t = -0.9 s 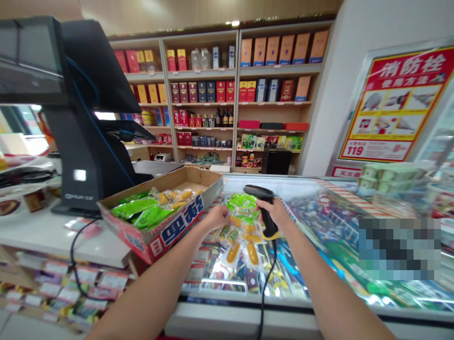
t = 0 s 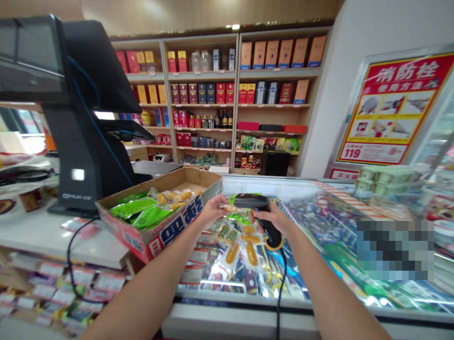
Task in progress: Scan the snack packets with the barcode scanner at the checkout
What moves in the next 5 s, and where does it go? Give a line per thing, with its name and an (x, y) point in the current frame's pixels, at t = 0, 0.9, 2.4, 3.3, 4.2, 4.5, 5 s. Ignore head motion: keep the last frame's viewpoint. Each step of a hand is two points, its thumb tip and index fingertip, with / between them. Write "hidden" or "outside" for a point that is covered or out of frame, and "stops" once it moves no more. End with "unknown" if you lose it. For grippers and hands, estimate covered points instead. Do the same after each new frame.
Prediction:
black barcode scanner: (262, 213) (253, 213) (253, 215) (242, 196) (258, 207) (252, 211) (251, 213)
small clear snack packet: hidden hidden hidden hidden (230, 208) (223, 202) (223, 202)
left hand: (231, 212)/(226, 205) (238, 212)/(240, 204) (229, 206)/(227, 206) (217, 187)/(215, 187) (230, 216)/(228, 209) (229, 203)/(222, 201) (229, 203)/(223, 201)
right hand: (253, 214)/(252, 216) (247, 206)/(243, 207) (242, 211)/(245, 219) (232, 193)/(236, 198) (248, 202)/(251, 210) (243, 209)/(245, 215) (241, 212)/(243, 218)

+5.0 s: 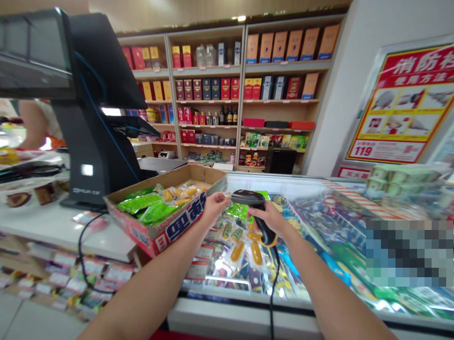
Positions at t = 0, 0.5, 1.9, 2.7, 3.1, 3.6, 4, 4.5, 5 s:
black barcode scanner: (258, 212) (258, 209) (258, 208) (254, 210) (249, 204) (238, 190) (270, 199) (275, 199) (270, 202)
small clear snack packet: hidden hidden (227, 201) (226, 201) (220, 186) (213, 183) hidden hidden hidden
left hand: (234, 201)/(228, 198) (230, 195)/(224, 194) (232, 206)/(224, 206) (233, 204)/(222, 205) (221, 191)/(217, 192) (212, 192)/(214, 187) (266, 263)/(273, 244) (241, 216)/(242, 214) (248, 217)/(248, 212)
right hand: (247, 210)/(249, 216) (247, 206)/(249, 212) (248, 203)/(250, 210) (243, 207)/(246, 215) (239, 199)/(240, 206) (227, 185)/(230, 190) (261, 192)/(262, 198) (267, 192)/(267, 197) (261, 194)/(262, 201)

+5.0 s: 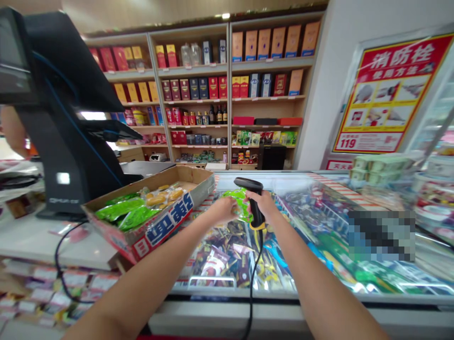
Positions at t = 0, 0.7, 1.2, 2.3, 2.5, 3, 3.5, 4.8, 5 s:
black barcode scanner: (253, 198) (247, 205) (244, 206) (211, 190) (222, 192) (244, 201) (243, 204) (235, 203) (221, 189)
clear packet with orange snack: hidden hidden hidden (210, 214) (210, 214) (218, 214) (210, 196) (195, 181) (172, 164)
left hand: (234, 215)/(235, 210) (215, 196)/(213, 192) (216, 196)/(214, 192) unknown
right hand: (244, 192)/(245, 199) (237, 199)/(238, 203) (234, 200)/(235, 205) (199, 186)/(203, 191) (212, 188)/(215, 193) (235, 197)/(238, 203) (232, 200)/(236, 206) (223, 200)/(228, 206) (209, 188)/(215, 192)

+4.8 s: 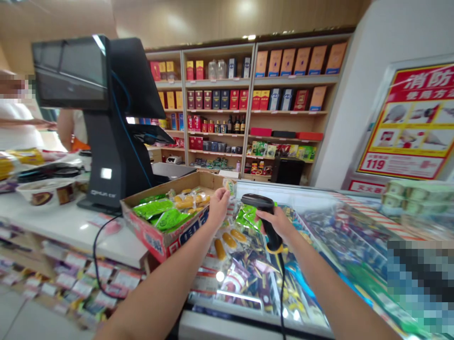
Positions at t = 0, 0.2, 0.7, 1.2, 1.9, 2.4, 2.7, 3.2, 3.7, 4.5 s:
black barcode scanner: (266, 216) (254, 201) (264, 209) (273, 214) (267, 223) (266, 223) (266, 218) (246, 197) (268, 216) (263, 223)
clear packet with orange snack: (228, 189) (211, 171) hidden hidden hidden hidden hidden hidden hidden hidden
clear packet with orange snack: (238, 236) (238, 236) (238, 236) (241, 234) (232, 204) (232, 204) (230, 197) hidden hidden hidden
left hand: (231, 189)/(230, 193) (212, 178)/(212, 176) (233, 208)/(238, 204) (247, 231)/(242, 229) (236, 200)/(230, 203) (236, 199)/(232, 200) (234, 194)/(230, 197) (199, 183)/(200, 175) (228, 228)/(233, 227) (240, 214)/(233, 214)
right hand: (254, 211)/(257, 218) (243, 198)/(246, 202) (254, 204)/(256, 210) (263, 208)/(266, 215) (254, 222)/(258, 226) (254, 223)/(258, 227) (255, 213)/(258, 219) (235, 193)/(238, 197) (258, 210)/(261, 217) (252, 218)/(253, 225)

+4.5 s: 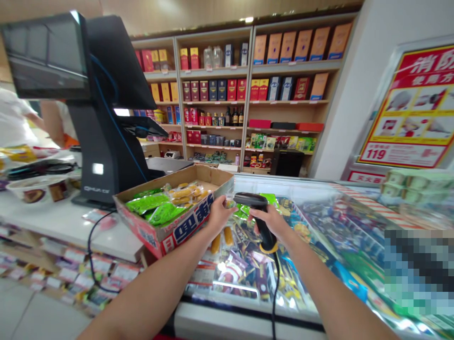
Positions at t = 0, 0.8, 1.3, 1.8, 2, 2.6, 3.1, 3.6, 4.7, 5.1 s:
black barcode scanner: (260, 215) (256, 205) (254, 202) (267, 214) (270, 211) (268, 217) (266, 217) (263, 217) (266, 210) (269, 216)
clear packet with orange snack: (229, 202) (219, 179) hidden hidden hidden hidden hidden hidden hidden hidden
clear packet with orange snack: (228, 235) (228, 235) (228, 235) (233, 212) (235, 205) (231, 200) (230, 199) (230, 197) hidden hidden
clear packet with orange snack: (216, 244) (216, 244) (216, 244) (216, 244) (216, 244) (216, 244) (216, 244) (216, 244) (228, 220) (229, 209)
left hand: (237, 207)/(230, 207) (219, 188)/(215, 180) (229, 218)/(225, 213) unknown
right hand: (249, 211)/(250, 217) (246, 201)/(247, 207) (243, 198)/(246, 204) (258, 208)/(259, 215) (260, 206)/(262, 214) (255, 217)/(260, 219) (255, 218)/(259, 224) (252, 218)/(256, 222) (255, 206)/(257, 212) (258, 219)/(263, 220)

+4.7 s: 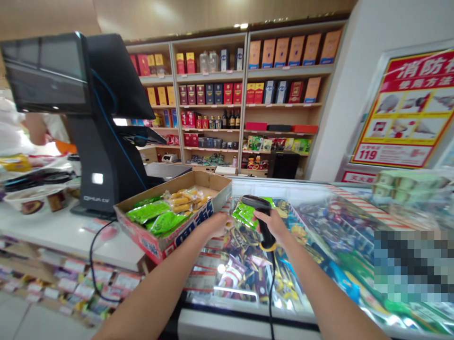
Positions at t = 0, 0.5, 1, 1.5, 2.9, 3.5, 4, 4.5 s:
black barcode scanner: (262, 216) (266, 222) (261, 226) (260, 222) (286, 208) (275, 215) stops
clear packet with orange snack: (227, 226) (227, 215) (227, 215) (227, 213) hidden hidden hidden hidden
bunch of green snack packets: (246, 213) (246, 213) (246, 213) (246, 213) (249, 213) (231, 240) stops
green snack packet: hidden hidden hidden hidden hidden (249, 219) (252, 216) (234, 199)
left hand: (231, 229)/(231, 225) (228, 203)/(227, 207) (226, 203)/(224, 206) (230, 203)/(228, 206) (276, 215)/(276, 202) (251, 220)/(250, 220) (252, 220)/(247, 210) (236, 200)/(231, 195)
right hand: (253, 212)/(254, 218) (255, 225)/(260, 226) (252, 228)/(256, 231) (251, 226)/(255, 228) (281, 202)/(276, 206) (267, 210)/(265, 214) stops

